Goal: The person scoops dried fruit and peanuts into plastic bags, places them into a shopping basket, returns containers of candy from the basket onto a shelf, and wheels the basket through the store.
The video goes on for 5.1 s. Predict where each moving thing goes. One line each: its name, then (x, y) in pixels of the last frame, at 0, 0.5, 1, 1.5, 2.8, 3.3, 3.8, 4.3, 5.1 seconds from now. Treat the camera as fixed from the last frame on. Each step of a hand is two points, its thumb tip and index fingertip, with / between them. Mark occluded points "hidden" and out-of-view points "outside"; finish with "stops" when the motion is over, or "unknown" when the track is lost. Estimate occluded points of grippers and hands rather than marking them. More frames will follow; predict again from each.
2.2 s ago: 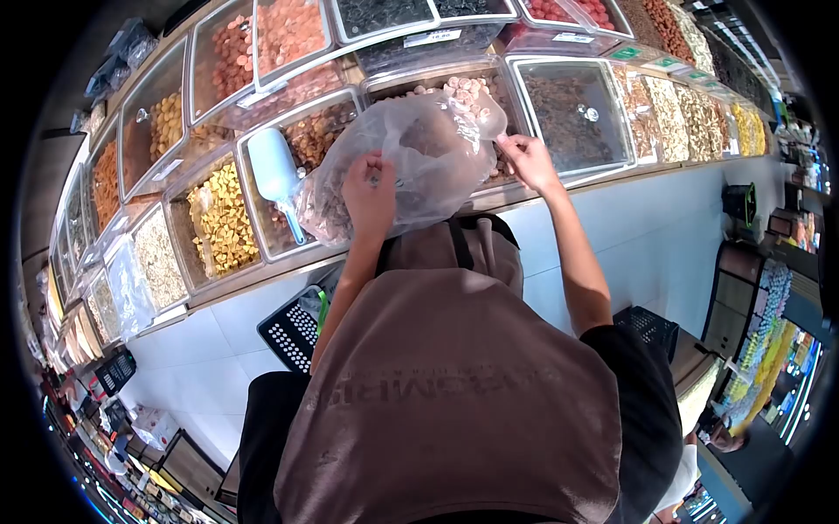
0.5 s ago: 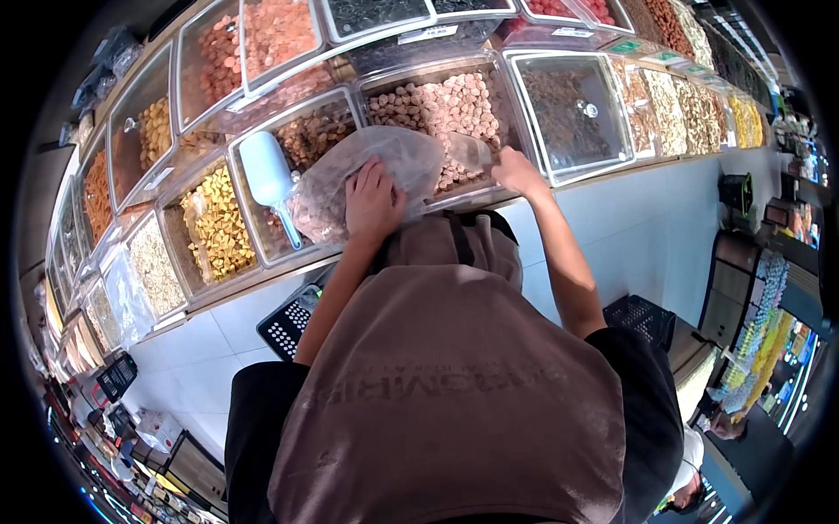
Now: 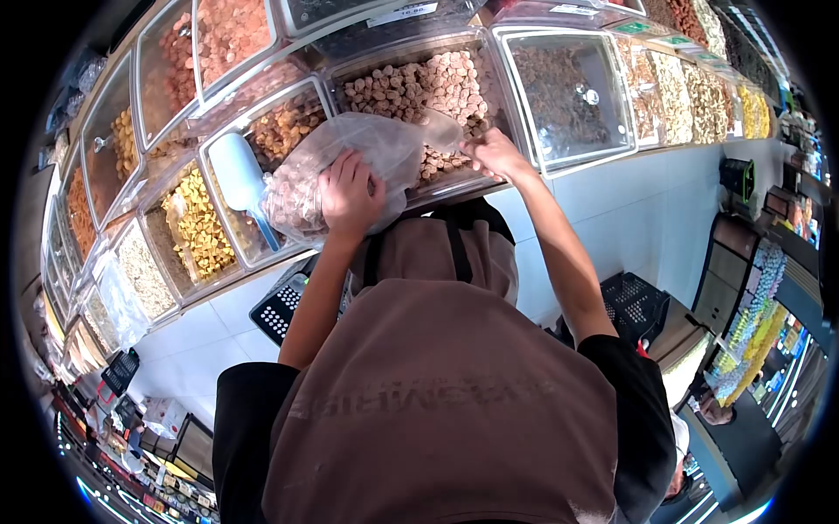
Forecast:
clear plastic bag of dried fruit: (341, 173) (354, 172) (365, 188) (374, 197) (367, 191) (342, 174) (330, 188) (327, 193) (306, 192)
clear plastic scoop: (442, 132) (440, 122) (423, 115) (432, 117) (478, 136) (436, 120) (428, 118) (424, 112) (450, 116)
left hand: (374, 177)/(368, 172) (377, 173)/(370, 171) (344, 204)/(354, 212) (300, 220)/(315, 225) (213, 262)/(227, 260) (144, 244)/(156, 235) (192, 275)/(205, 261) (197, 270)/(201, 250) (287, 219)/(277, 202)
right hand: (461, 145)/(471, 160) (457, 144)/(468, 148) (442, 128)/(452, 148) (429, 122)/(434, 106) (460, 72)/(439, 86) (449, 144)/(465, 128) (441, 150)/(435, 132) (436, 139)/(447, 146) (495, 137)/(499, 161)

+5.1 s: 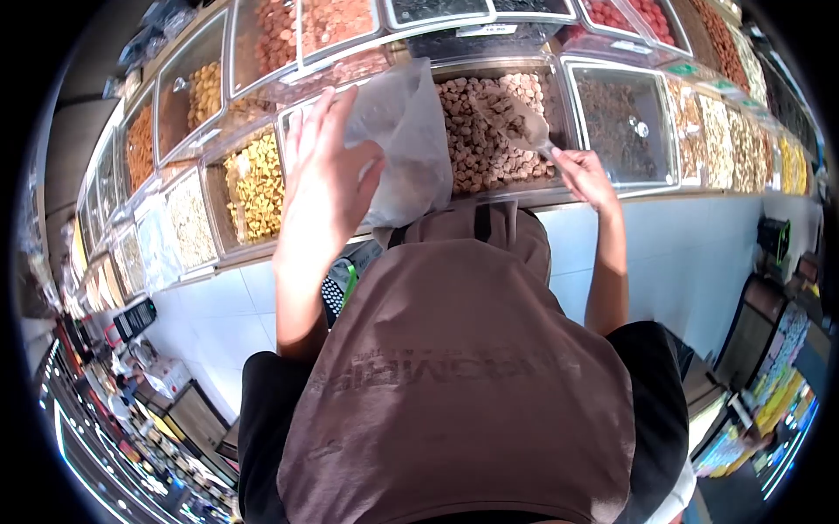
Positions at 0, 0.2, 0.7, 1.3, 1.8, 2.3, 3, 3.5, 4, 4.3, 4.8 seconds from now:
clear plastic bag of dried fruit: (400, 147) (414, 141) (406, 180) (408, 184) (381, 170) (361, 181) (370, 205) (422, 258) (389, 376) (318, 419) (335, 438)
clear plastic scoop: (519, 124) (546, 126) (491, 130) (446, 149) (398, 156) (396, 163) (486, 120) (485, 126) (485, 126) (485, 126) hidden
left hand: (378, 166)/(372, 150) (416, 197)/(413, 191) (386, 142)/(358, 116) (371, 149)/(371, 162) (322, 155)/(338, 149) (251, 158)/(280, 159) (230, 239)/(262, 225) (319, 411)/(351, 356) (404, 461)/(404, 458) (343, 457)/(292, 453) (368, 419)/(344, 418)
right hand: (556, 150)/(557, 172) (586, 157)/(576, 175) (576, 140)/(587, 166) (516, 147)/(540, 143) (430, 154)/(482, 157) (450, 174)/(482, 171) (527, 148)/(541, 151) (495, 292)/(459, 208) (400, 297)/(387, 274) (345, 348)/(338, 337) (334, 424)/(338, 425)

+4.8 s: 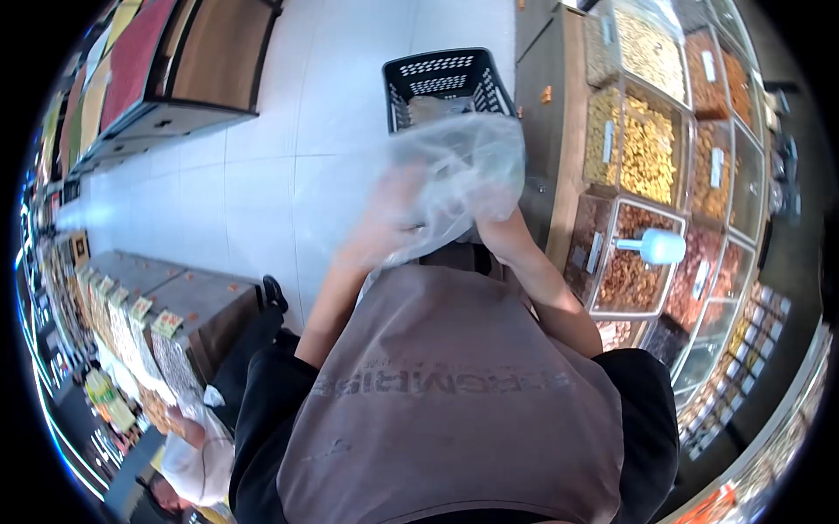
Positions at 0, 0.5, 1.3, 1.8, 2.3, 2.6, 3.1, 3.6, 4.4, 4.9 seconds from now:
clear plastic bag of dried fruit: (446, 183) (368, 217) (372, 95) (427, 106) (430, 109) (424, 63) stops
black shopping basket with green handle: (447, 97) (447, 97) (447, 97) (447, 97) (447, 97) (447, 97) (435, 48) (449, 46) (459, 49) (462, 41)
left hand: (435, 226)/(431, 175) (365, 199)/(360, 187) (374, 109)/(379, 106) (419, 136)/(425, 127) (425, 143)/(424, 145) (462, 161)/(460, 170) (421, 114)/(423, 110) (415, 92)/(417, 84) (412, 119)/(410, 110) (413, 107)/(421, 110)
right hand: (466, 188)/(452, 184) (387, 218)/(368, 188) (381, 100)/(387, 92) (424, 126)/(429, 125) (435, 148)/(436, 148) (451, 127)/(456, 129) (435, 113)/(450, 96) (444, 96)/(450, 95) (456, 97)/(458, 95) (458, 86)/(461, 86)

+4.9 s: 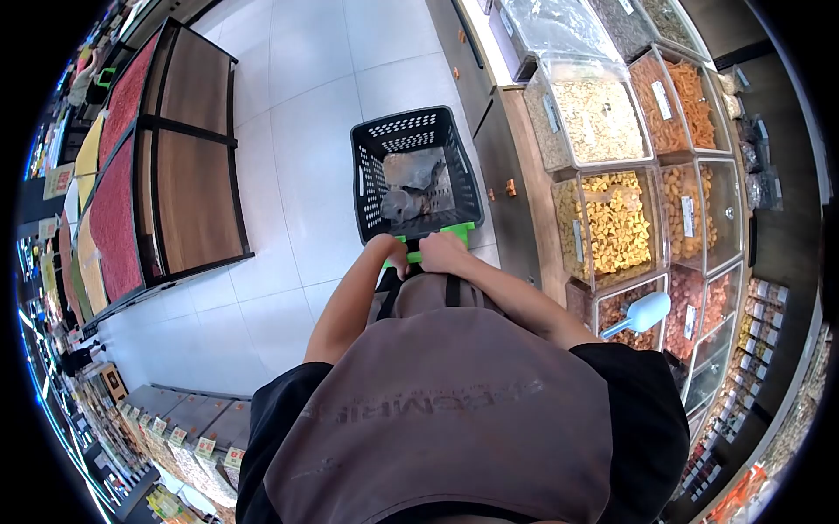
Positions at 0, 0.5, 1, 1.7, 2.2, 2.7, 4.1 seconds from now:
black shopping basket with green handle: (414, 177) (406, 151) (391, 123) (385, 110) (384, 76) (389, 51) (378, 7)
left hand: (396, 285)/(404, 276) (388, 248)/(395, 238) (386, 191)/(381, 188) (378, 174)/(378, 174) (371, 134)/(369, 137) (366, 90)/(355, 73) (364, 37)/(362, 42)
right hand: (428, 261)/(431, 255) (419, 225)/(422, 222) (406, 183)/(412, 176) (404, 168)/(411, 163) (396, 118)/(402, 117) (392, 86)/(397, 87) (387, 27)/(392, 26)

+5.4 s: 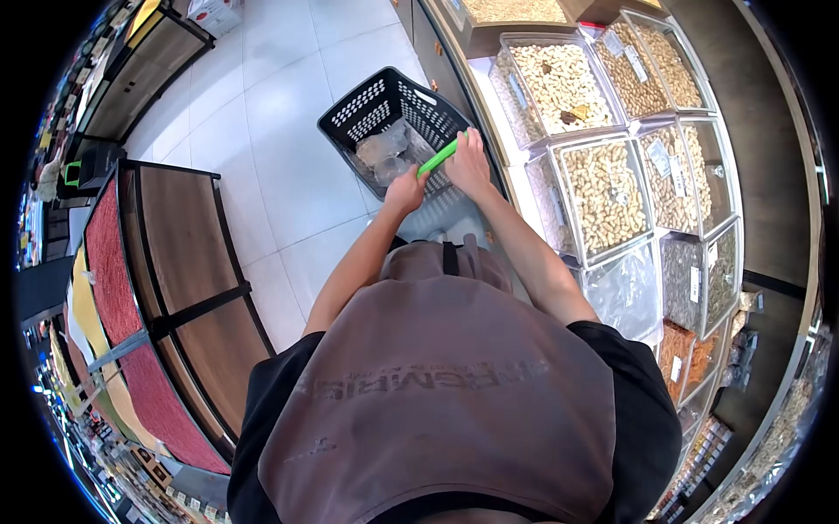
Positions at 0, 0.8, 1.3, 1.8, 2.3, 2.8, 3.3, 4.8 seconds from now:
clear plastic bag of dried fruit: (397, 168) (397, 168) (397, 168) (408, 153) (412, 165) stops
black shopping basket with green handle: (393, 135) (370, 132) (381, 133) (397, 141) stops
clear plastic bag of peanuts: (381, 144) (381, 144) (381, 144) (381, 144) (381, 144) (374, 153) (377, 175) (624, 192)
left hand: (426, 173)/(417, 174) (427, 184)/(425, 185) (380, 188)/(380, 193) (372, 177)/(375, 182) (391, 184)/(395, 188) (378, 173)/(380, 181) (377, 197)/(372, 205) (600, 177)/(593, 147)
right hand: (450, 156)/(461, 137) (460, 110)/(464, 79) (417, 185)/(423, 182) (397, 161)/(407, 153) (392, 167)/(393, 170) (390, 166)/(392, 168) (374, 191)/(378, 195) (570, 182)/(578, 173)

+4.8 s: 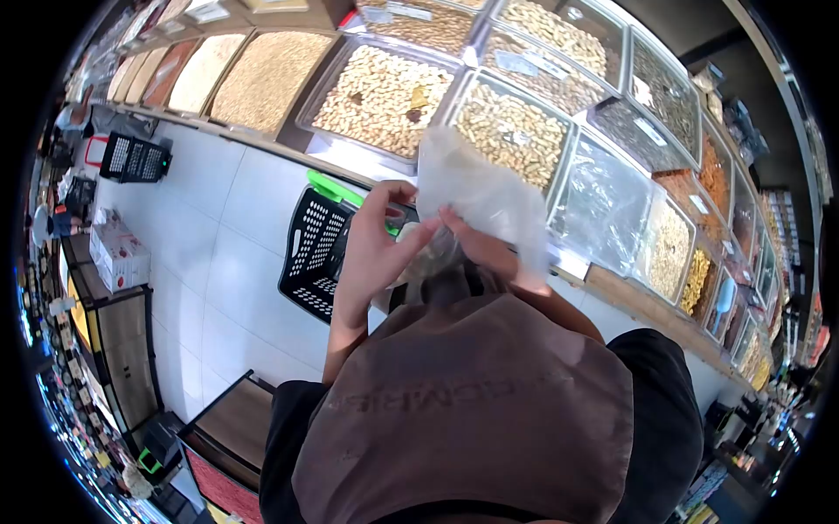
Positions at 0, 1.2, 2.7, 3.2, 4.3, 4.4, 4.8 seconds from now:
clear plastic bag of peanuts: (472, 203) (430, 128) (392, 65) (373, 25) (425, 63) (423, 82) (390, 155)
left hand: (436, 222)/(412, 192) (410, 130)/(438, 131) (310, 41)/(323, 39) outside (574, 75)/(582, 63) (558, 112)/(571, 103) (478, 191)/(470, 183)
right hand: (435, 220)/(439, 195) (453, 106)/(448, 110) (467, 48)/(465, 51) outside (557, 148)/(554, 145) (533, 166)/(536, 166) (526, 153)/(526, 146)

